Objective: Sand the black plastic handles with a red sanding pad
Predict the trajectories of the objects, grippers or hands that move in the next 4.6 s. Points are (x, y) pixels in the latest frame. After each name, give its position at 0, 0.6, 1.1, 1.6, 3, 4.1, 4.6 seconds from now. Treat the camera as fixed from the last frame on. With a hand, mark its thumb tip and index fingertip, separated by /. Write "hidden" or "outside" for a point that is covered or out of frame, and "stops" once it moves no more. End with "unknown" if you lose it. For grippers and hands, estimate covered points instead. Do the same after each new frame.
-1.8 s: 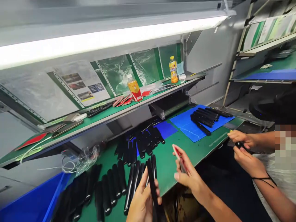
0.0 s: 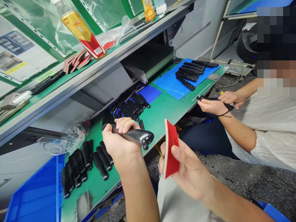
red sanding pad: (171, 149) (170, 124) (168, 125) (164, 137) (132, 163) (177, 126) (155, 119)
black plastic handle: (129, 135) (129, 142) (119, 165) (129, 154) (129, 136) (145, 131) (136, 139)
left hand: (111, 122)/(113, 129) (111, 125)/(112, 136) (111, 130)/(106, 141) (113, 126)/(111, 134) (124, 119)/(130, 111) (145, 120)/(142, 121) (141, 135)/(139, 131)
right hand: (172, 144)/(166, 138) (158, 133)/(158, 127) (163, 120)/(164, 120) (167, 131)/(166, 117) (143, 182)/(119, 191) (177, 138)/(172, 125) (153, 123)/(155, 117)

